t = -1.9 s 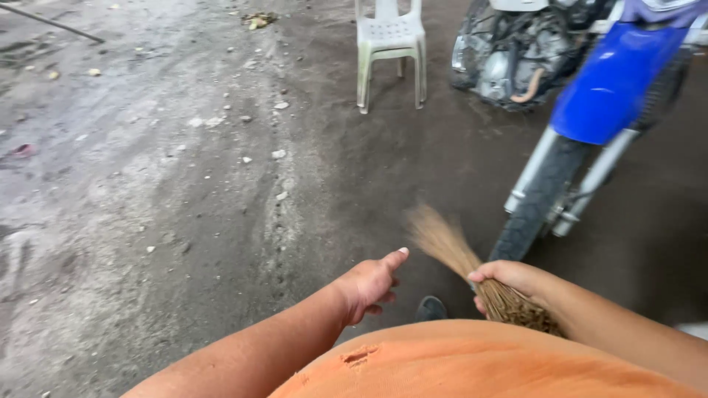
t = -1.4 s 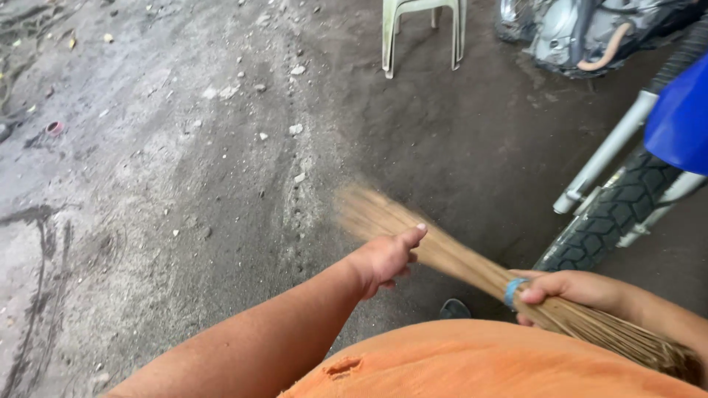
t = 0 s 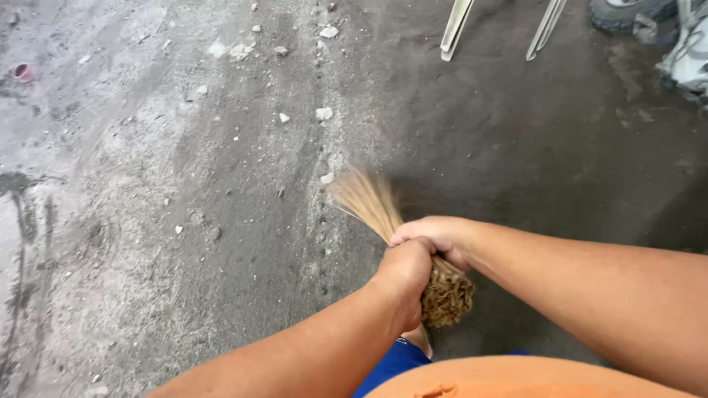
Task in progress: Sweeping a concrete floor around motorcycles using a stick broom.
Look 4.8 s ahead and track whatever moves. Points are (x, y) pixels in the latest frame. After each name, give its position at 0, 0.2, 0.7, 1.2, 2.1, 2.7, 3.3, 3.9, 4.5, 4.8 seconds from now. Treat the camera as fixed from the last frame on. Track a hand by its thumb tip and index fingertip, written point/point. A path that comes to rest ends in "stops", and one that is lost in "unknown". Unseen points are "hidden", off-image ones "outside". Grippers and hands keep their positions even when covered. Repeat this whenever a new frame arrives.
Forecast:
stick broom with blue band: (389, 229) (420, 198) (424, 143) (628, 100) (616, 93) (602, 83) (664, 98) (640, 102) (633, 50) (600, 41)
left hand: (433, 244)/(445, 249) (493, 216)/(431, 200) (457, 159)/(467, 171) (622, 124)/(608, 149) (613, 33)/(585, 70) (635, 19)/(608, 50) (620, 13)/(597, 42) outside/(590, 15) outside/(557, 20) outside/(544, 3)
right hand: (395, 249)/(392, 263) (433, 198)/(423, 216) (434, 160)/(421, 172) (591, 111)/(569, 123) (618, 99)/(600, 115) (582, 94)/(590, 104) (622, 102)/(620, 110) (605, 96)/(608, 104) (609, 63)/(611, 68) (598, 58)/(597, 63)

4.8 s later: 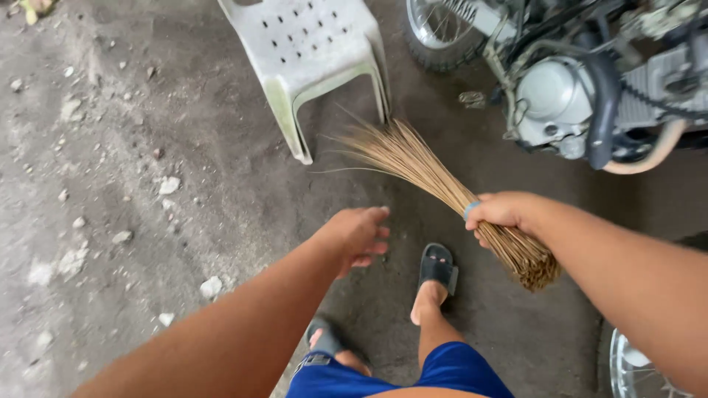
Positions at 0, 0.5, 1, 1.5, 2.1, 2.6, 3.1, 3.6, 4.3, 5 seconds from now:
stick broom with blue band: (460, 203) (337, 295) (208, 331) (212, 212) (183, 114) (187, 25) outside outside outside outside
left hand: (385, 212)/(387, 219) (285, 266)/(297, 271) (138, 326)/(168, 325) (89, 240)/(119, 250) (73, 91)/(104, 111) (84, 28)/(109, 46) outside outside outside outside
right hand: (470, 229)/(470, 225) (353, 321)/(352, 307) (227, 335)/(238, 341) (220, 214)/(228, 219) (193, 118)/(201, 126) (186, 41)/(192, 50) outside outside outside outside

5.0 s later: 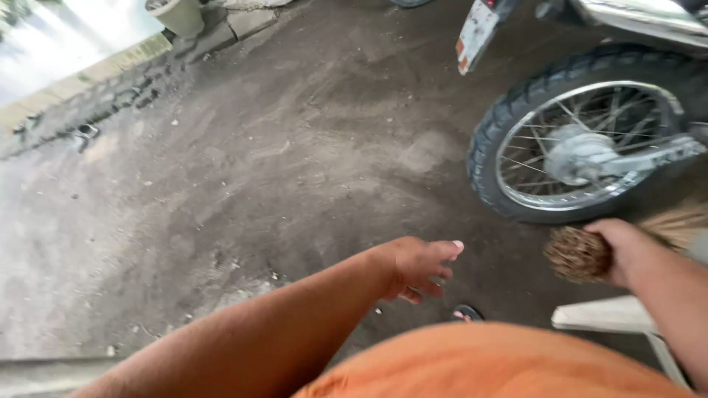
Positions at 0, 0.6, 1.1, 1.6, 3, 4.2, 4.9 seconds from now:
stick broom with blue band: (586, 252) (570, 280) (404, 197) (331, 145) (431, 11) outside outside
left hand: (462, 249)/(456, 261) (465, 186)/(459, 203) (398, 161)/(401, 181) (326, 116)/(332, 142) (367, 1)/(371, 24) outside outside
right hand: (586, 225)/(571, 233) (622, 296)/(623, 317) (413, 201)/(413, 212) (340, 143)/(338, 153) (424, 19)/(422, 30) outside outside

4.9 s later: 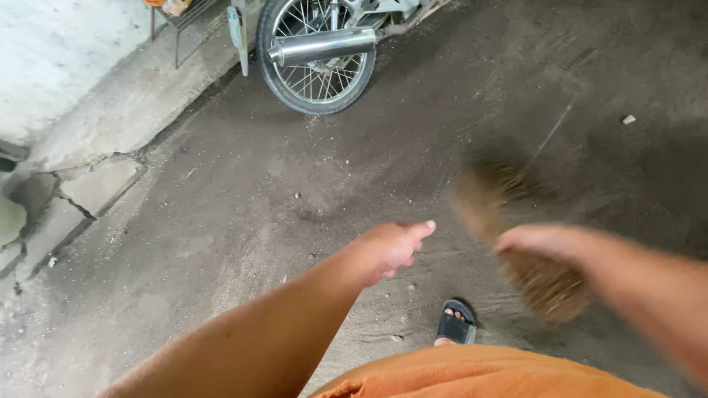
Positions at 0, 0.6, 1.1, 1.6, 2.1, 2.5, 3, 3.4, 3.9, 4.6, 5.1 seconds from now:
stick broom with blue band: (500, 238) (523, 159) (256, 259) (270, 205) (215, 221) (122, 246) (314, 132) (185, 133) (174, 120) (44, 150) (120, 80)
left hand: (433, 228)/(420, 240) (370, 228)/(368, 243) (260, 240)/(275, 257) (177, 252)/(204, 265) (156, 243)/(190, 253) (127, 233)/(153, 237) (123, 195)/(154, 219) (147, 122)/(167, 150) (124, 111)/(149, 137) (58, 144)/(84, 153) outside/(20, 144)
right hand: (504, 242)/(506, 267) (527, 165)/(539, 183) (264, 265)/(272, 275) (269, 216)/(280, 226) (218, 221)/(228, 234) (130, 233)/(129, 247) (303, 135)/(308, 152) (190, 131)/(201, 140) (181, 119)/(188, 126) (47, 147)/(54, 154) (122, 74)/(128, 86)

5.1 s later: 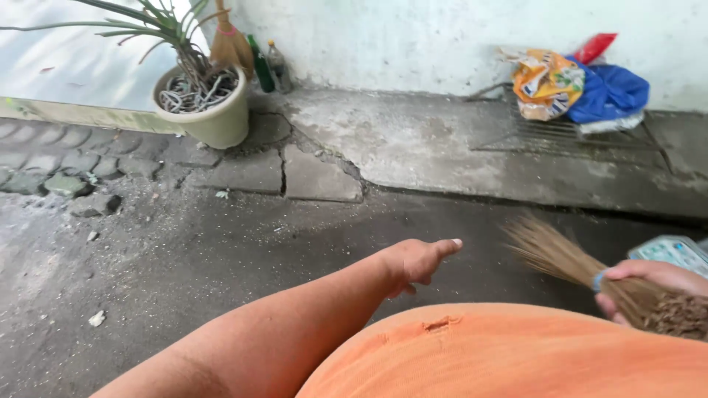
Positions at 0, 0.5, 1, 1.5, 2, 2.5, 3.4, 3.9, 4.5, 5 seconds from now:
stick broom with blue band: (592, 276) (514, 212) (373, 163) (287, 111) (285, 112) (241, 113) (207, 153) (259, 148) (177, 198) (335, 208)
left hand: (458, 242)/(436, 259) (379, 181)/(367, 209) (360, 143)/(352, 176) (289, 109)/(293, 138) (248, 131)/(269, 154) (312, 148)/(318, 170) (323, 155)/(330, 177) (291, 159)/(307, 184) (299, 168)/(312, 191) (333, 243)/(343, 254)
right hand: (603, 274)/(604, 301) (514, 192)/(504, 201) (385, 166)/(389, 176) (295, 106)/(302, 114) (286, 99)/(293, 108) (248, 112)/(255, 114) (195, 148)/(212, 149) (256, 138)/(268, 145) (177, 194)/(186, 189) (321, 209)/(326, 207)

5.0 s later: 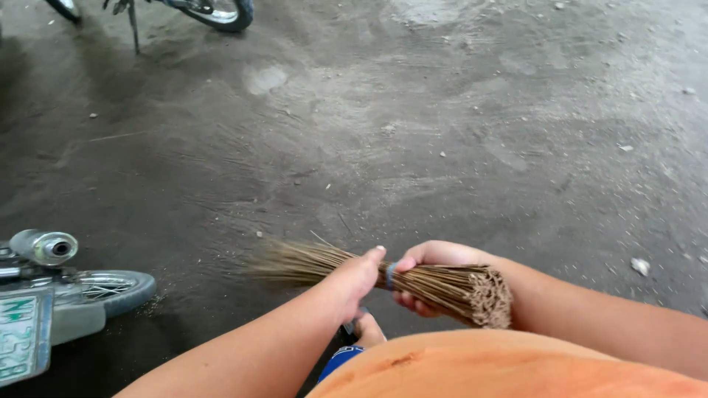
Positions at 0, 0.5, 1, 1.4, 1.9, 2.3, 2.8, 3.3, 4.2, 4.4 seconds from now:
stick broom with blue band: (385, 275) (404, 132) (377, 119) (403, 22) (416, 21) outside outside outside outside outside
left hand: (382, 245)/(374, 263) (310, 128)/(310, 153) (337, 90)/(343, 123) (359, 11)/(354, 46) (366, 12)/(367, 47) outside/(334, 6) outside outside outside outside
right hand: (401, 266)/(398, 281) (400, 139)/(405, 154) (387, 111)/(389, 124) (395, 27)/(396, 38) (422, 16)/(422, 29) outside outside outside outside outside

